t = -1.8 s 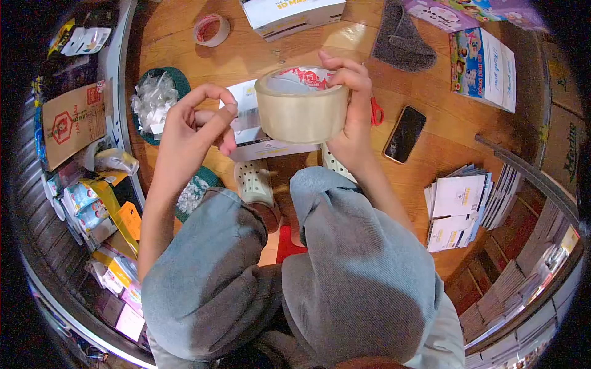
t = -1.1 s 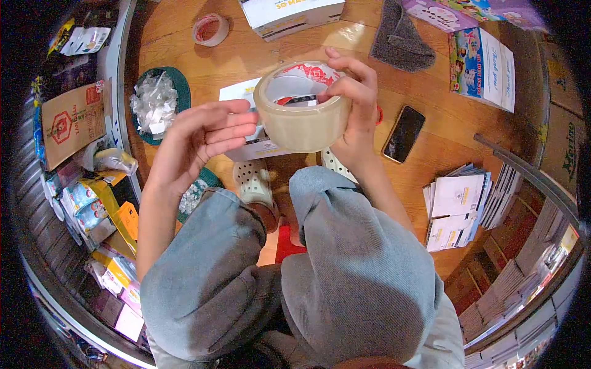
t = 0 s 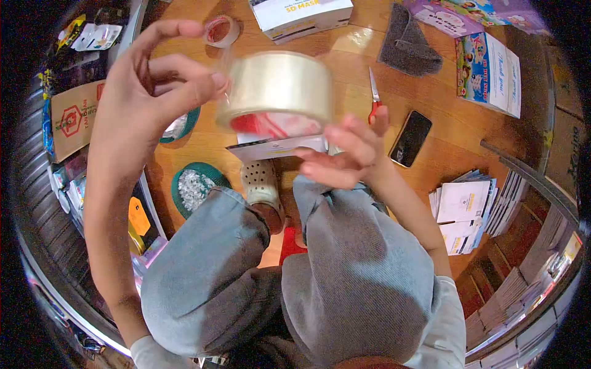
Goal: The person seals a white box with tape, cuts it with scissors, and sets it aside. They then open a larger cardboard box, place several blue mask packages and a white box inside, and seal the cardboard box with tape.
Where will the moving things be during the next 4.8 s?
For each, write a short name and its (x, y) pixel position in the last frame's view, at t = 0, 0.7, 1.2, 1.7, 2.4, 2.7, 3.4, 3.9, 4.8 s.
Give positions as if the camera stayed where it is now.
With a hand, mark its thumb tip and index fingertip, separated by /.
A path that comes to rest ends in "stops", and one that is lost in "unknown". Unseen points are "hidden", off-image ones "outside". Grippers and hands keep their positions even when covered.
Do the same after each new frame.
clear packing tape roll: (275, 94) (278, 102) (308, 112) (243, 123) (230, 126) (243, 121) (255, 116) (248, 120) (204, 145)
white 5D mask box: (277, 138) (277, 138) (277, 138) (277, 138) (277, 138) (277, 138) (247, 134) (245, 136) (250, 134)
left hand: (218, 81)/(204, 33) (186, 96)/(156, 64) (164, 123)/(157, 113) (196, 127)/(207, 123) (209, 121)/(222, 121) (230, 117)/(240, 120) (246, 114)/(252, 115) (241, 116)/(250, 117) (247, 111)/(248, 103)
right hand: (304, 147)/(302, 164) (287, 127)/(306, 93) (325, 133)/(325, 85) (245, 147)/(197, 112) (209, 151)/(188, 122) (209, 154)/(191, 127) stops

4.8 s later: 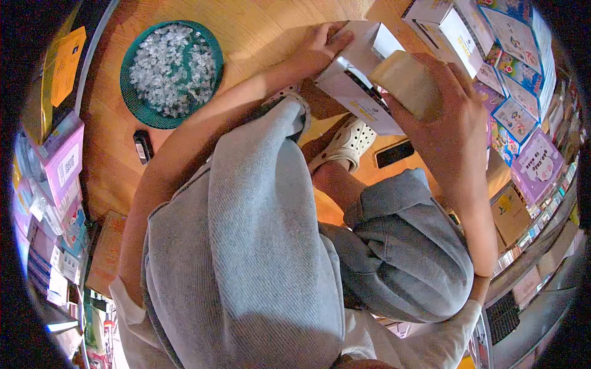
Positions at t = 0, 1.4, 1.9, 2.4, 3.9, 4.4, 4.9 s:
clear packing tape roll: (408, 85) (409, 87) (414, 95) (403, 95) (388, 89) (401, 102) (420, 128)
white 5D mask box: (360, 74) (364, 76) (366, 75) (366, 73) (373, 74) (379, 84) (383, 87)
left hand: (349, 39)/(343, 28) (341, 65)/(367, 24) (341, 71)/(367, 28) (347, 73)/(373, 24) (344, 103)/(375, 78) (327, 100)/(370, 78) (337, 105)/(379, 77)
right hand: (400, 98)/(418, 62) (401, 101)/(422, 69) (403, 105)/(424, 78) (393, 103)/(404, 82) (377, 87)/(395, 76) (423, 105)/(412, 101) (435, 122)/(427, 125)

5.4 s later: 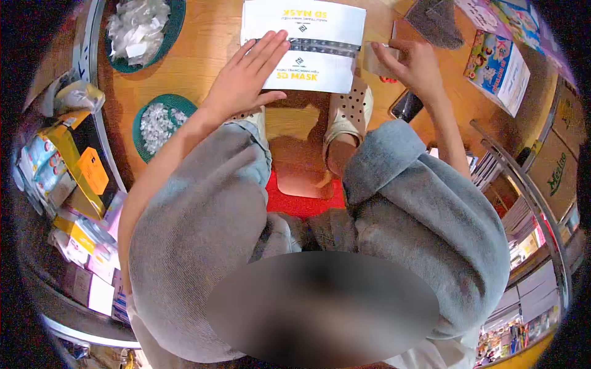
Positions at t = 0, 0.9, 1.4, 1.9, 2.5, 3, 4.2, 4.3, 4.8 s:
clear packing tape roll: (380, 60) (384, 62) (396, 64) (409, 63) (415, 66) stops
red-handled scissors: (387, 77) (387, 77) (387, 77) (387, 77) (387, 77) (390, 75) (371, 90) stops
right hand: (374, 47)/(384, 48) (379, 48)/(389, 48) (387, 51)/(400, 59) (417, 42)/(423, 37) (433, 73)/(433, 72) (386, 76)/(397, 68) (366, 106)/(366, 92) (366, 105)/(366, 92) (361, 107)/(364, 94)

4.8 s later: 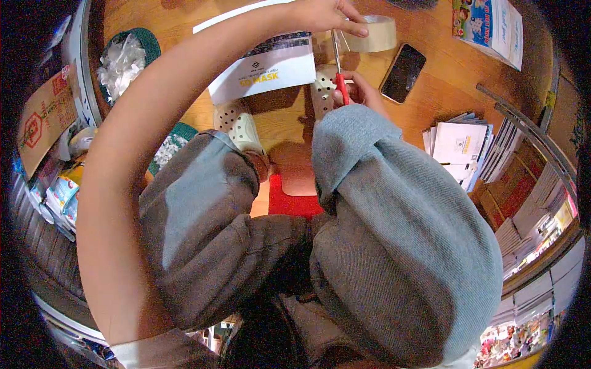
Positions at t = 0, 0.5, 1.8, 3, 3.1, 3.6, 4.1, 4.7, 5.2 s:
clear packing tape roll: (371, 33) outside (189, 88) stops
white 5D mask box: (259, 52) (259, 52) (251, 49) (258, 44) (257, 44) (256, 46) (255, 47) outside outside
red-handled scissors: (339, 76) (356, 69) (344, 25) (349, 30) stops
left hand: (364, 32)/(362, 28) outside (272, 67)/(286, 37) (279, 69)/(293, 39) (279, 69)/(293, 38) unknown
right hand: (331, 96)/(335, 81) (356, 81)/(363, 65) (340, 28)/(330, 38) (310, 38)/(315, 46) (312, 37)/(319, 42) (310, 24)/(309, 28) (314, 32)/(313, 26) (309, 15)/outside unknown

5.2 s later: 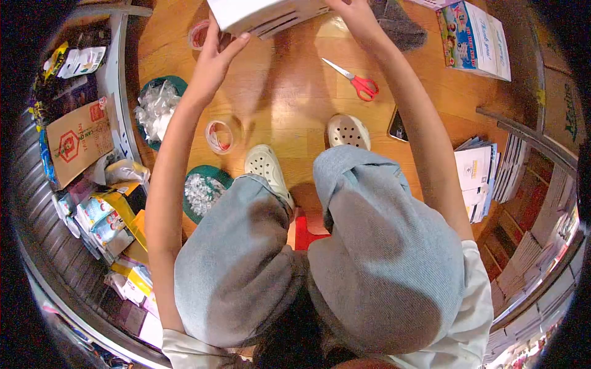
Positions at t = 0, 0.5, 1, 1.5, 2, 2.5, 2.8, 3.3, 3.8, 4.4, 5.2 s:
white 5D mask box: (268, 11) (262, 7) outside outside outside hidden hidden hidden hidden hidden hidden
white foldable carton with brown interior: (474, 179) (474, 179) (474, 179) (470, 184) (490, 169) (330, 90) (277, 118) (261, 161) (262, 142) (258, 131) (285, 119)
left hand: (243, 34)/(227, 13) (249, 29)/(234, 5) (213, 69)/(193, 45) (207, 112)/(204, 88) (229, 115)/(236, 102) (322, 155)/(304, 96) (328, 167)/(301, 106) (274, 145)/(257, 146) (229, 123)/(223, 128) (228, 102)/(215, 109) (269, 106)/(264, 99)
right hand: outside outside (391, 108)/(410, 88) (444, 195)/(462, 186) (481, 199)/(479, 195) (358, 125)/(364, 110) (316, 146)/(305, 114) (287, 124)/(291, 85) (340, 102)/(344, 82) (342, 92)/(319, 63) (337, 113)/(340, 108)

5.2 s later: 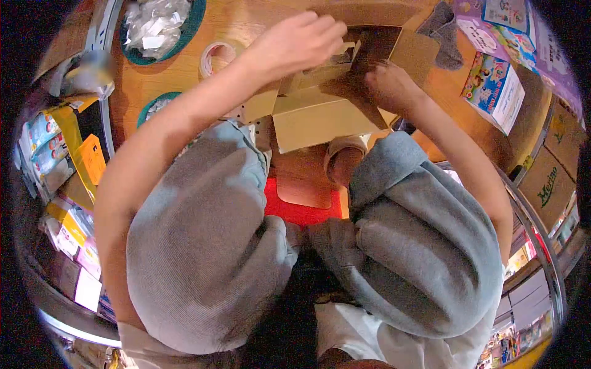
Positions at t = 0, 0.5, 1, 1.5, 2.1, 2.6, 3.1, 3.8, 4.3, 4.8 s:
white foldable carton with brown interior: (337, 74) (344, 73) (337, 74) (331, 65) (330, 60) (329, 59) (326, 58) (327, 57) stops
left hand: (324, 51)/(320, 41) (319, 92)/(324, 78) (302, 86)/(312, 72) (307, 72)/(313, 63) (308, 75)/(312, 66) (298, 66)/(311, 53) (295, 60)/(312, 54) (295, 71)/(296, 68) (289, 67)/(288, 67) (287, 67)/(285, 64)
right hand: (372, 91)/(375, 88) (380, 49)/(373, 47) (383, 53)/(382, 45) (375, 60)/(384, 58) (358, 61)/(354, 52) (363, 38)/(349, 36) (351, 60)/(345, 48) (345, 73)/(350, 64) (330, 76)/(314, 57) (320, 68)/(314, 46)

